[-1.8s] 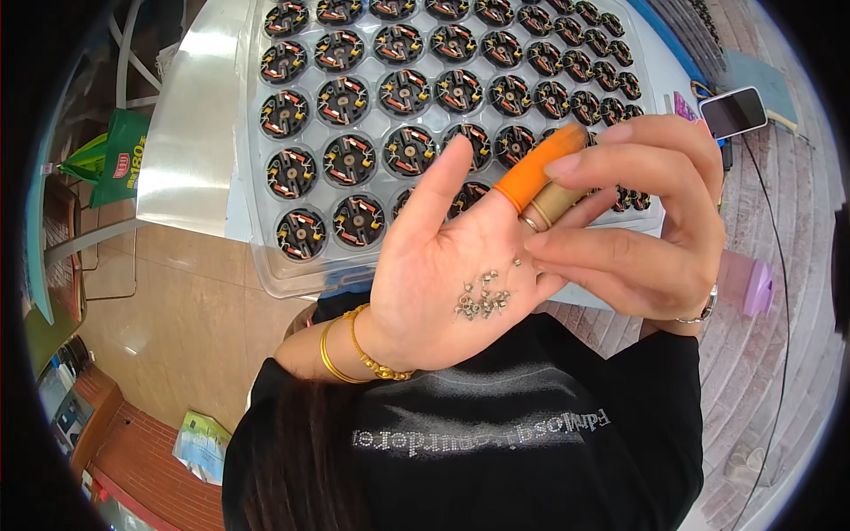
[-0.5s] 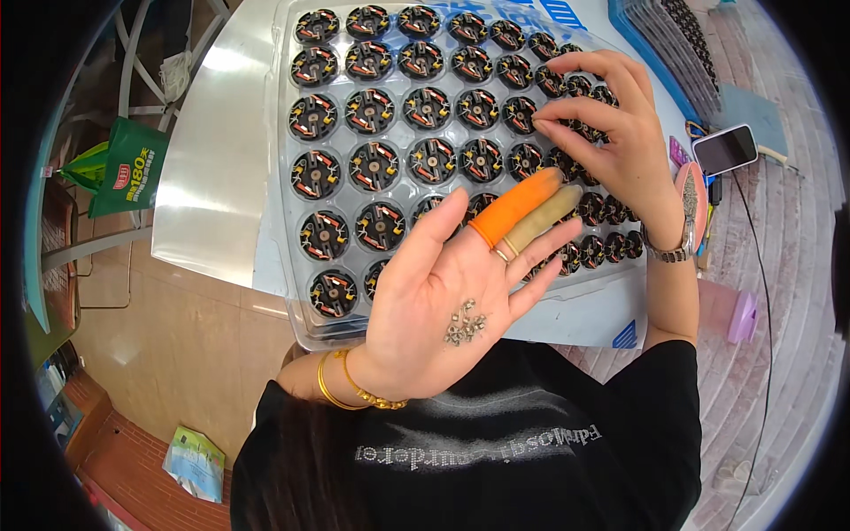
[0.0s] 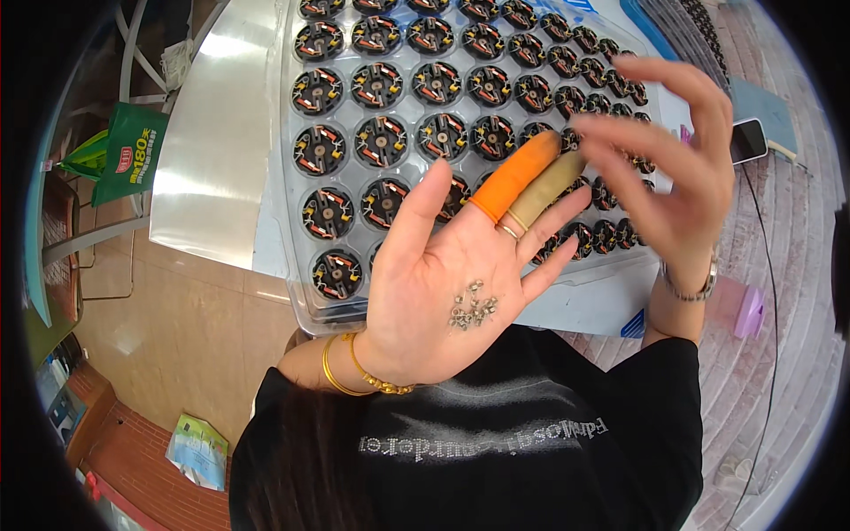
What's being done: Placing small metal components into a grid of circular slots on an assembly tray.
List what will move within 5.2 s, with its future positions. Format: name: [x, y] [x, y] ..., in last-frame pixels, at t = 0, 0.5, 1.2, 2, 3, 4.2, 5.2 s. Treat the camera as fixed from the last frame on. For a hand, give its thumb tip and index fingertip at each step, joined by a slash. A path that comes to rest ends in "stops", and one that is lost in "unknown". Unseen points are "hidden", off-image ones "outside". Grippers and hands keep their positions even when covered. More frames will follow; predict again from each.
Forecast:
small metal component: hidden [486, 270] [492, 263] [533, 56] [530, 58] hidden hidden
small metal component: hidden hidden hidden hidden hidden [483, 278] [550, 13]
left hand: [436, 154]/[548, 144] [421, 155]/[542, 148] [417, 153]/[537, 130] [450, 166]/[552, 153] unknown
right hand: [601, 150]/[594, 121] [520, 265]/[518, 254] [530, 267]/[523, 258] [556, 63]/[552, 47] [554, 62]/[549, 50] [517, 274]/[507, 262] [563, 21]/[566, 11]

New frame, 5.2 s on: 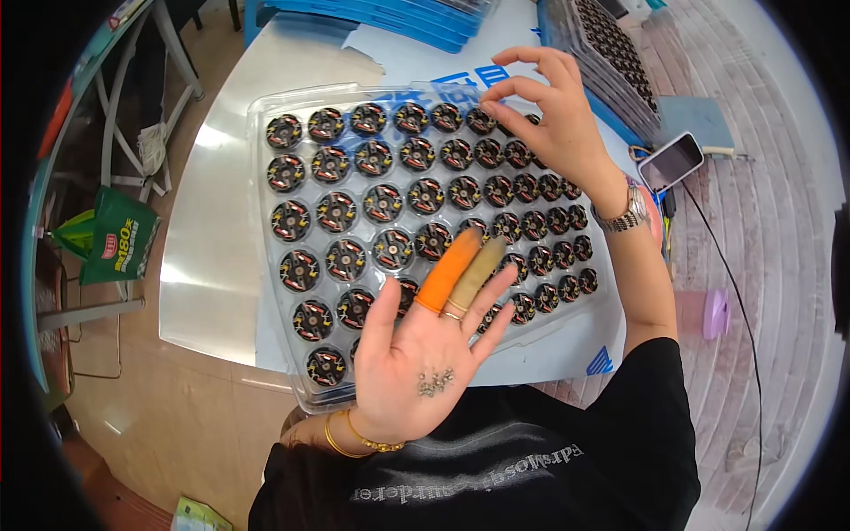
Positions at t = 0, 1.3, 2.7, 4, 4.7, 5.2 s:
small metal component: hidden hidden hidden [442, 333] [436, 149] [432, 154]
right hand: [492, 108]/[493, 99] [467, 357]/[432, 355] [446, 121]/[434, 112] [477, 327]/[455, 321] [458, 145]/[451, 138] [454, 150]/[441, 142]

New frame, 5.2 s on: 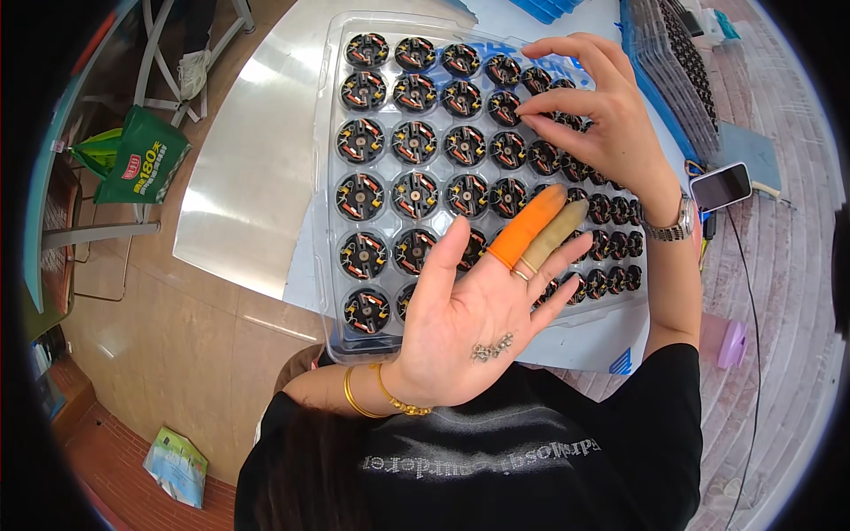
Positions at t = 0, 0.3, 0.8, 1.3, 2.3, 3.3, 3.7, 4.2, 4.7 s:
small metal component: hidden hidden hidden [500, 321] [534, 138] hidden hidden hidden hidden
small metal component: hidden hidden hidden hidden hidden hidden [509, 334] [502, 325] [489, 341]
left hand: [456, 208]/[558, 198] [439, 205]/[552, 186] [439, 197]/[545, 173] [433, 203]/[547, 182] [483, 221]/[578, 217] [442, 204]/[554, 186] unknown
right hand: [540, 116]/[530, 104] [551, 133]/[531, 117] [571, 257]/[560, 237] [537, 304]/[539, 304] [558, 144]/[553, 131] [540, 329]/[528, 322] [537, 329]/[532, 321] [535, 319]/[533, 306] [526, 334]/[512, 335]

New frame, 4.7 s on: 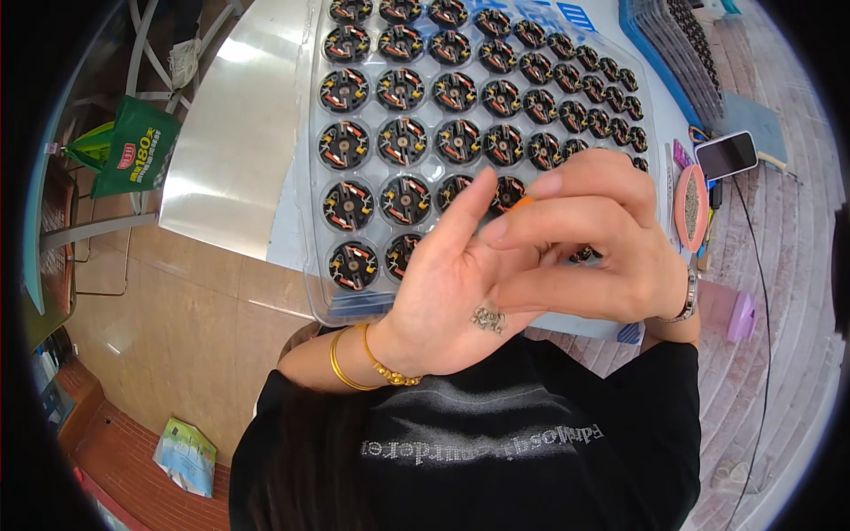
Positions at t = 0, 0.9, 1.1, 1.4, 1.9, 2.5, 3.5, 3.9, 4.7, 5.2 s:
handful of small metal components: [487, 319] [497, 343] [497, 341] [510, 309] [518, 297] [514, 292] [407, 307] [421, 311] [449, 318] [484, 325]
small metal component: [489, 297] [519, 162] hidden hidden hidden hidden hidden hidden hidden hidden
small metal component: hidden hidden hidden hidden [530, 307] [544, 291] [565, 186] [539, 187] hidden hidden
left hand: [469, 175]/[568, 172] [544, 208]/[620, 251] [537, 203]/[622, 245] [488, 151]/[595, 152] [481, 141]/[593, 150] [481, 141]/[589, 146] [310, 149]/[425, 77] unknown
right hand: [529, 291]/[513, 288] [553, 177]/[536, 153] [567, 171]/[541, 147] [612, 214]/[609, 187] [549, 313]/[556, 298] [565, 292]/[571, 276] [585, 194]/[590, 183] [562, 191]/[565, 183] [586, 223]/[586, 204] [543, 302]/[536, 277]

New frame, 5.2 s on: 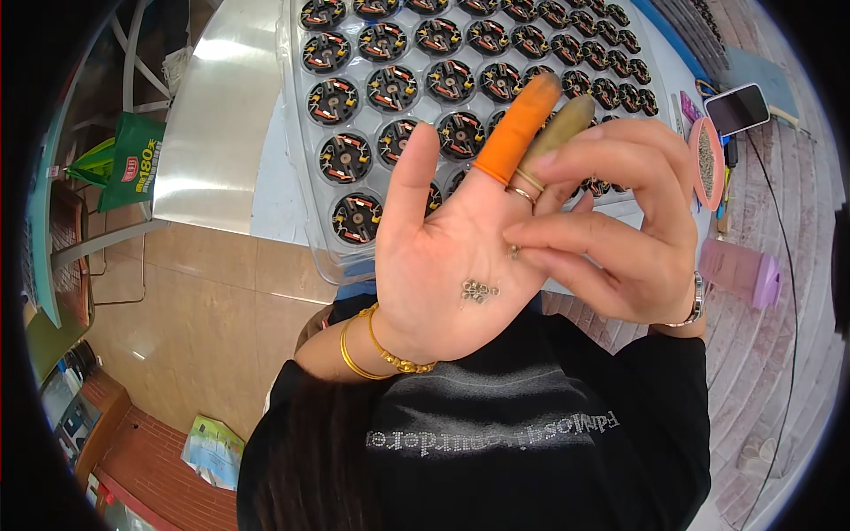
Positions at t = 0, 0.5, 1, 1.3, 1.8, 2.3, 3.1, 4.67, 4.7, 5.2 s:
handful of small metal components: [477, 289] [477, 298] [497, 311] [506, 315] [506, 339] [496, 338] [484, 329] [484, 330] [483, 331] [458, 349]
small metal component: [513, 248] [520, 234] [530, 241] [516, 264] [526, 225] [534, 195] hidden hidden hidden hidden
small metal component: hidden hidden hidden hidden hidden hidden [519, 313] [510, 276] [508, 277] [500, 203]
left hand: [405, 119]/[544, 98] [421, 122]/[557, 101] [442, 148]/[564, 129] [482, 162]/[590, 150] [517, 199]/[622, 223] [525, 208]/[600, 224] [474, 170]/[591, 181] [468, 176]/[584, 177] [468, 176]/[583, 178] [469, 207]/[578, 224]
right hand: [544, 262]/[530, 232] [561, 233]/[547, 208] [558, 248]/[559, 229] [553, 270]/[553, 249] [575, 293]/[569, 269] [567, 198]/[558, 185] [556, 306]/[544, 288] [546, 275]/[541, 258] [545, 275]/[540, 260] [541, 201]/[531, 189]

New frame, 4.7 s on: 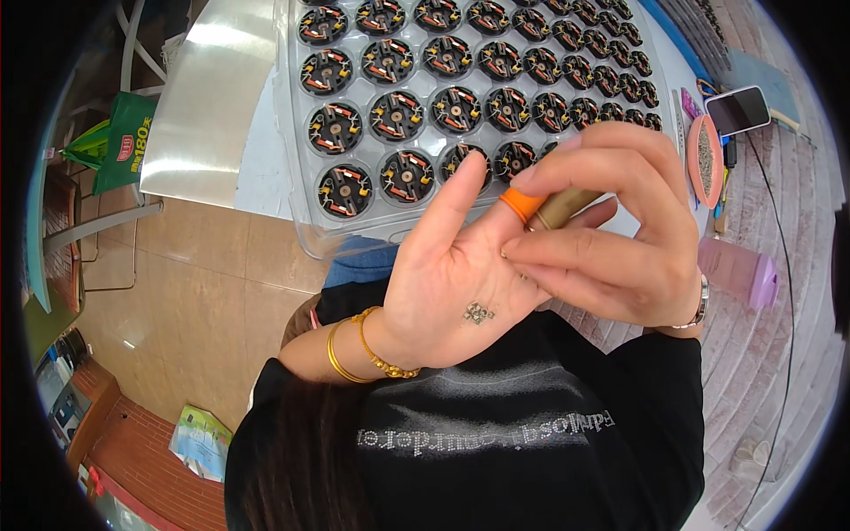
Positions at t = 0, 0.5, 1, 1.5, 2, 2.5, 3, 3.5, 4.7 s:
handful of small metal components: [477, 313] [450, 333] [440, 331] [442, 318] [447, 314] [418, 308] hidden hidden hidden
small metal component: [505, 256] [497, 180] hidden hidden hidden hidden hidden hidden hidden
small metal component: hidden [495, 308] [490, 306] [487, 293] [487, 270] [462, 283] [484, 120] [486, 125] hidden
left hand: [464, 150]/[582, 159] [464, 183]/[576, 207] [449, 172]/[575, 195] [410, 148]/[556, 153] [357, 145]/[512, 100] [312, 139]/[478, 75] unknown
right hand: [543, 256]/[539, 237] [539, 180]/[530, 166] [550, 192]/[532, 170] [522, 303]/[507, 279] [508, 282]/[508, 259] [505, 273]/[486, 264] [523, 122]/[503, 106] [524, 133]/[514, 121] [526, 147]/[504, 118]

